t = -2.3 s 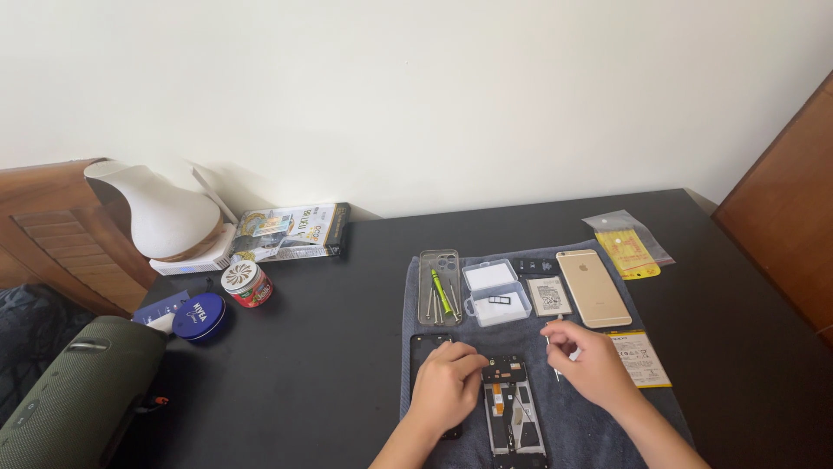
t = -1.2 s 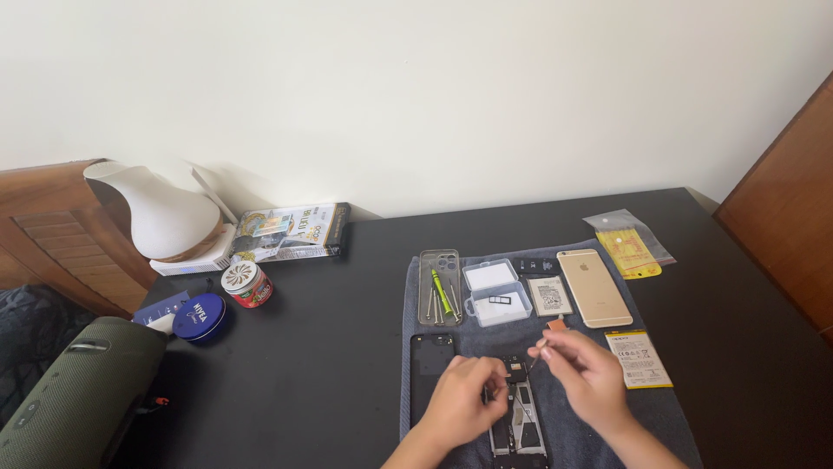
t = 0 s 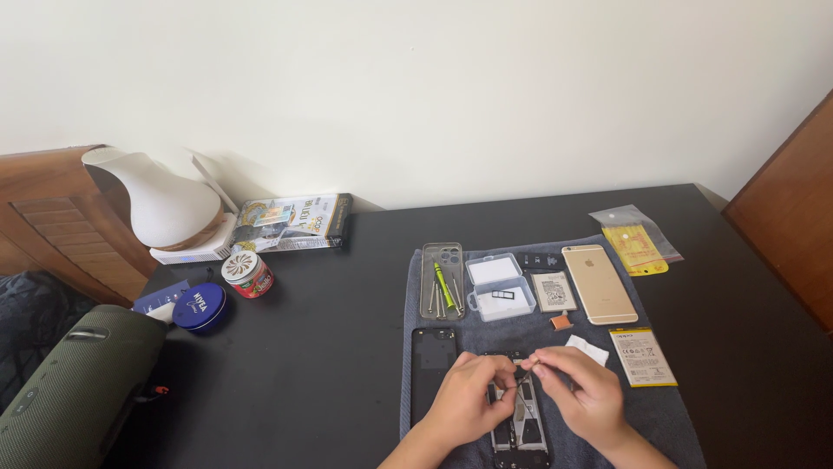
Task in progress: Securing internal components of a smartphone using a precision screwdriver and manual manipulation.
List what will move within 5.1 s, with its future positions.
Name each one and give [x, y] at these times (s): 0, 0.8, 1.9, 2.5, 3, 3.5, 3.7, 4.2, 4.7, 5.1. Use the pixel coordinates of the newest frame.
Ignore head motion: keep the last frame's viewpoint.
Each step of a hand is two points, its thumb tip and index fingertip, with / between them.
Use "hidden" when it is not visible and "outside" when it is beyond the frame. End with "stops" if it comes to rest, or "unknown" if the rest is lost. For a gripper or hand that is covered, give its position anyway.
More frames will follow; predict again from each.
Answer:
thin silver precision screwdriver: [536, 365] [542, 360] [549, 357] [549, 352] [552, 352] [550, 355] [548, 358] [548, 361] stops
left hand: [510, 391]/[513, 375] [512, 387]/[513, 369] [513, 379]/[526, 371] [506, 373]/[514, 375] [513, 375]/[512, 374] [512, 381]/[520, 379] [513, 381]/[522, 382] [523, 386]/[520, 375] [523, 388]/[522, 376] [522, 383]/[530, 365]
right hand: [541, 370]/[535, 359] [548, 366]/[546, 352] [552, 362]/[552, 349] [560, 355]/[563, 341] [560, 357]/[563, 345] [556, 361]/[557, 348] [554, 363]/[555, 350] [557, 365]/[560, 350] [551, 371]/[553, 359] [542, 366]/[542, 355]

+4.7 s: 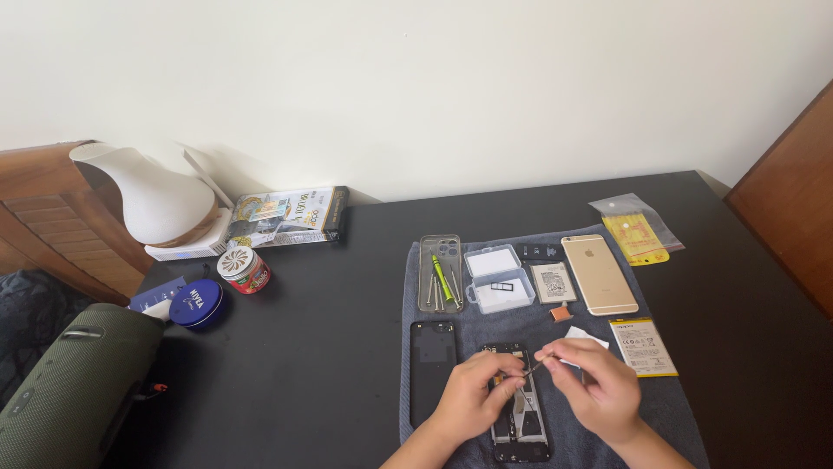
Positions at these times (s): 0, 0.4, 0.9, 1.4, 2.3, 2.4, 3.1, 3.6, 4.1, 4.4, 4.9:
left hand: [522, 381]/[521, 369] [521, 376]/[529, 358] [524, 373]/[533, 344] [522, 370]/[529, 345] [511, 369]/[526, 348] [508, 367]/[523, 351] [503, 364]/[507, 357] [504, 365]/[509, 357] [506, 367]/[521, 371] [504, 370]/[519, 374] [502, 376]/[515, 377]
right hand: [550, 364]/[552, 352] [541, 359]/[541, 348] [537, 348]/[535, 339] [534, 347]/[534, 339] [533, 352]/[532, 345] stops

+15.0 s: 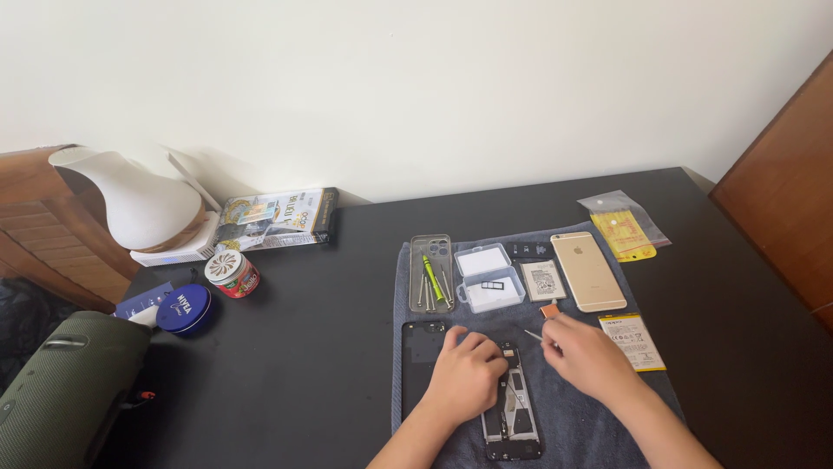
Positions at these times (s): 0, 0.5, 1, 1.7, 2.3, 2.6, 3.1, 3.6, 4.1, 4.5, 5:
thin silver precision screwdriver: [543, 340] [538, 355] stops
left hand: [487, 368]/[496, 370] [451, 341]/[450, 346] [456, 350]/[459, 347] [456, 348]/[458, 346] [456, 348]/[458, 346] [457, 348]/[459, 345] [455, 348]/[458, 345] [457, 349]/[459, 347] [453, 347]/[451, 345] [454, 352]/[453, 353] [461, 350]/[459, 349]
right hand: [549, 348]/[557, 353] [539, 352]/[556, 360] [541, 351]/[553, 360] [539, 349]/[553, 358] [546, 348]/[553, 358] [532, 354]/[556, 366] [532, 354]/[556, 368] [530, 352]/[554, 365] [522, 349]/[547, 359] [527, 357]/[554, 368] [530, 358]/[556, 367]

